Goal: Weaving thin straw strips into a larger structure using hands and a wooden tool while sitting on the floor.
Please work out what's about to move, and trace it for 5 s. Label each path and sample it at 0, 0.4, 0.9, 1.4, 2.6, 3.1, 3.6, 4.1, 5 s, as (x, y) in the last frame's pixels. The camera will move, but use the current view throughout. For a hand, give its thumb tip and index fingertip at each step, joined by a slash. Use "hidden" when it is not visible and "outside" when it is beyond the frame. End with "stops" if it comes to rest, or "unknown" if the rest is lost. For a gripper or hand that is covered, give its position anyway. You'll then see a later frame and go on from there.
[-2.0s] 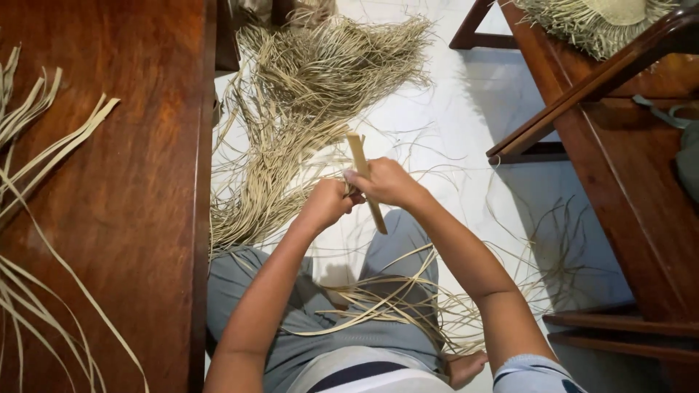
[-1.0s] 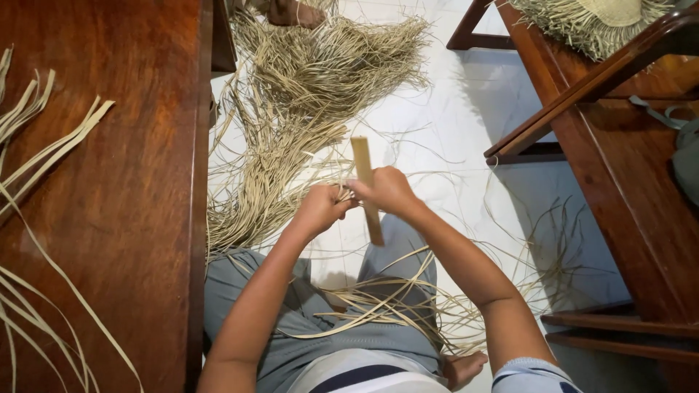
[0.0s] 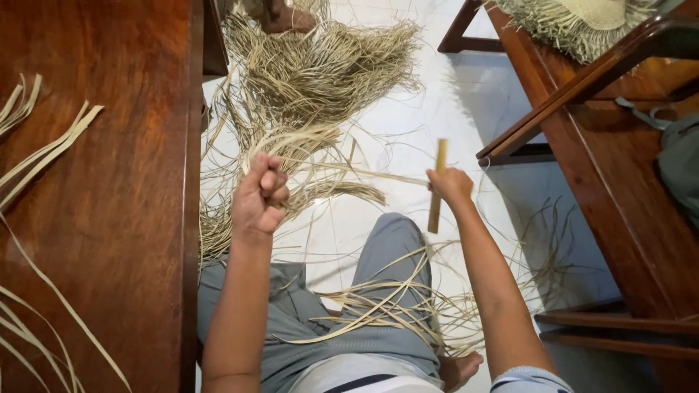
flat bamboo stick tool: (438, 186) (497, 251) (438, 137) (369, 142) (500, 214) (467, 189) (405, 187) (425, 154) (494, 219)
small bunch of straw strips: (300, 158) (139, 70) (323, 130) (342, 139) (163, 92) (317, 131) (346, 168) (327, 171) (147, 113)
left hand: (260, 153)/(274, 160) (84, 114)/(94, 77) (344, 146)/(336, 164) (352, 158)/(339, 169) (113, 97)/(105, 92) (337, 139)/(345, 149) (363, 171)/(365, 190) (322, 174)/(328, 185) (104, 137)/(114, 147)
right hand: (425, 175)/(441, 187) (490, 246)/(498, 256) (421, 127)/(409, 137) (347, 134)/(364, 148) (496, 220)/(498, 223) (458, 164)/(447, 176) (368, 170)/(367, 176) (425, 126)/(429, 138) (495, 201)/(501, 220)

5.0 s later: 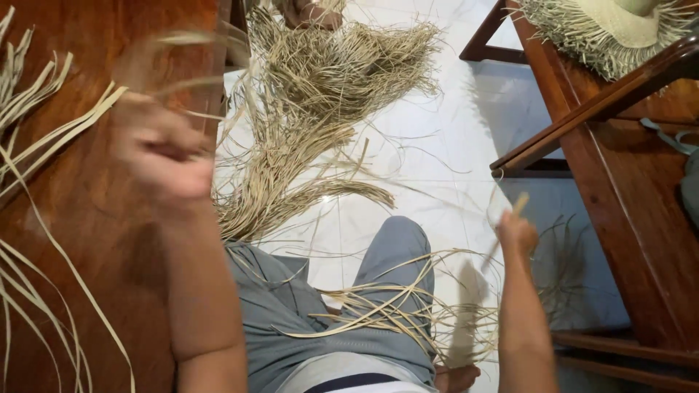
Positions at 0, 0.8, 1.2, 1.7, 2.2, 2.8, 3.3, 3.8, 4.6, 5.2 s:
flat bamboo stick tool: (506, 229) (398, 141) (383, 142) (389, 115) (470, 162) (490, 178) (392, 131) (383, 117) (519, 200) (379, 152)
small bunch of straw strips: (180, 93) (359, 125) (355, 128) (368, 121) (323, 120) (271, 74) (362, 93) (369, 100) (238, 67) (346, 126)
left hand: (148, 108)/(157, 118) (362, 145)/(357, 154) (357, 154)/(348, 160) (362, 135)/(360, 140) (293, 119)/(294, 128) (265, 88)/(273, 82) (346, 117)/(338, 122) (338, 108)/(338, 117) (196, 62)/(209, 67) (349, 141)/(346, 150)
right hand: (508, 211)/(513, 231) (375, 120)/(377, 133) (367, 120)/(371, 145) (382, 86)/(393, 116) (476, 138)/(483, 154) (498, 149)/(493, 160) (375, 89)/(369, 102) (380, 75)/(376, 100) (526, 173)/(536, 198) (371, 127)/(355, 133)

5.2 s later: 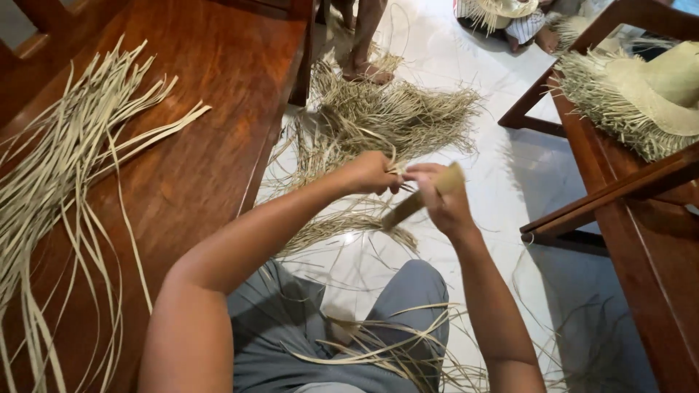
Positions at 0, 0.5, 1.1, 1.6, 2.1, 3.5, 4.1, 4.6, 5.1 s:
flat bamboo stick tool: (423, 196) (410, 195) (477, 195) (582, 238) (456, 202) (523, 254) (422, 169) (411, 179) (406, 187)
small bunch of straw strips: (395, 171) (399, 160) (377, 163) (300, 113) (403, 148) (348, 116) (378, 148) (386, 155) (390, 161)
left hand: (395, 185)/(392, 193) (397, 187)/(395, 193) (360, 166)/(359, 172) (308, 129)/(299, 126) (423, 166)/(422, 180) (351, 121)/(350, 134) (383, 173)/(378, 180) (385, 186)/(376, 186) (395, 186)/(382, 187)
right hand: (419, 175)/(403, 178) (406, 163)/(404, 183) (480, 172)/(486, 190) (580, 222)/(582, 247) (435, 179)/(425, 153) (523, 228)/(541, 224) (407, 137)/(402, 156) (399, 148)/(393, 171) (393, 155)/(399, 181)

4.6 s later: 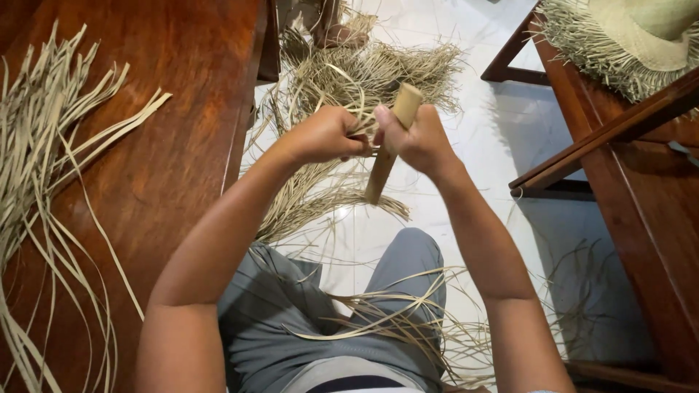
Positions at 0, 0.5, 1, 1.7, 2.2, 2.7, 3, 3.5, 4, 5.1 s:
flat bamboo stick tool: (391, 143) (388, 152) (411, 129) (568, 240) (449, 186) (428, 163) (494, 188) (578, 233) (475, 167) (517, 199)
small bunch of straw strips: (364, 120) (369, 125) (384, 126) (269, 102) (372, 131) (394, 152) (379, 168) (283, 122) (362, 127) (347, 159)
left hand: (367, 154)/(357, 155) (377, 153)/(363, 155) (386, 146)/(378, 149) (244, 95)/(248, 88) (388, 135)/(373, 153) (406, 166)/(397, 184) (372, 176)/(373, 168) (269, 117)/(266, 117) (370, 160)/(347, 164) (311, 163)/(312, 166)
right hand: (375, 110)/(372, 136) (371, 119)/(380, 147) (401, 100)/(417, 121) (578, 218)/(582, 243) (446, 164)/(430, 160) (414, 145)/(432, 176) (479, 154)/(496, 180) (596, 202)/(599, 232) (478, 136)/(465, 145) (523, 176)/(529, 187)

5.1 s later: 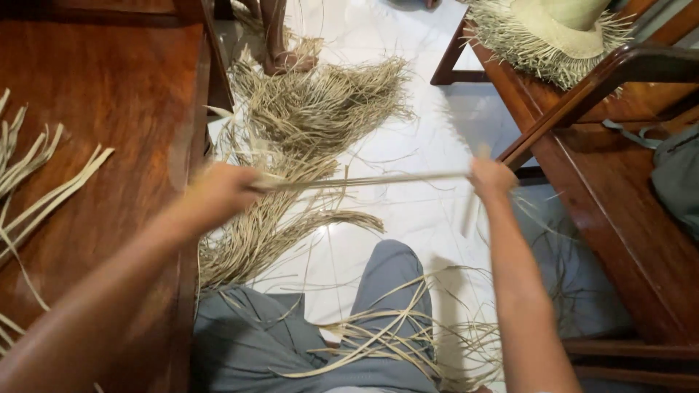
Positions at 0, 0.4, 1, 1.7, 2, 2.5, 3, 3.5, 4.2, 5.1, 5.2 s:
flat bamboo stick tool: (475, 190) (530, 219) (458, 204) (359, 138) (362, 138) (443, 196) (405, 203) (388, 154) (466, 183) (411, 163) (432, 173)
small bunch of straw strips: (300, 183) (190, 102) (282, 145) (344, 162) (346, 172) (251, 198) (337, 195) (344, 189) (266, 124) (356, 195) (334, 195)
left hand: (256, 199)/(259, 201) (222, 118)/(229, 113) (281, 166)/(279, 178) (345, 178)/(343, 185) (343, 180)/(351, 198) (144, 220)/(174, 227) (343, 203)/(341, 208) (347, 191)/(356, 203) (257, 163)/(272, 150) (331, 209)/(343, 223) (285, 208)/(307, 214)
right hand: (475, 167)/(483, 177) (523, 205)/(529, 224) (442, 199)/(428, 216) (344, 152)/(360, 163) (344, 147)/(364, 169) (433, 200)/(440, 203) (380, 181)/(379, 174) (355, 154)/(355, 163) (463, 179)/(464, 190) (396, 164)/(404, 179) (419, 173)/(426, 186)

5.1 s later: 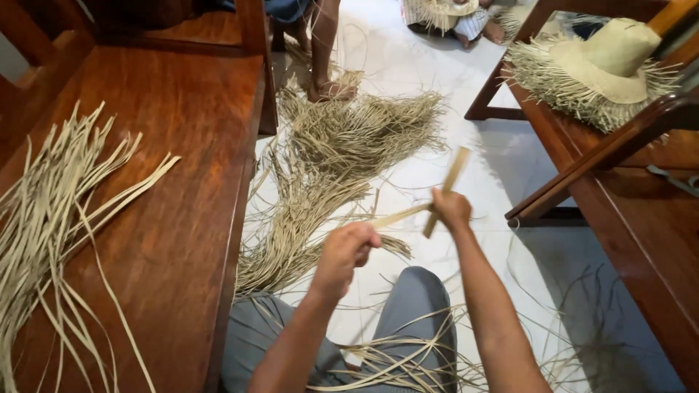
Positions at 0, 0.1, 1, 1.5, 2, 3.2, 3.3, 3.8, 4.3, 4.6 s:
flat bamboo stick tool: (446, 192) (465, 203) (421, 171) (467, 191) (489, 232) (604, 373) (569, 347) (417, 255) (413, 270) (418, 270)
small bunch of straw strips: (388, 219) (366, 217) (387, 202) (354, 200) (333, 184) outside outside outside hidden hidden
left hand: (369, 229)/(380, 243) (328, 224)/(348, 231) (410, 206)/(399, 218) (343, 194)/(353, 203) (354, 198)/(337, 210) outside outside/(300, 385) (353, 275)/(352, 271) (393, 256)/(394, 257) (397, 266)/(397, 263)
right hand: (430, 191)/(437, 207) (453, 202)/(459, 215) (406, 181)/(428, 198) (454, 192)/(465, 206) (483, 250)/(481, 236) (589, 385)/(605, 392) (566, 350)/(581, 355) (420, 263)/(422, 260) (414, 274)/(411, 264) (420, 273)/(413, 264)

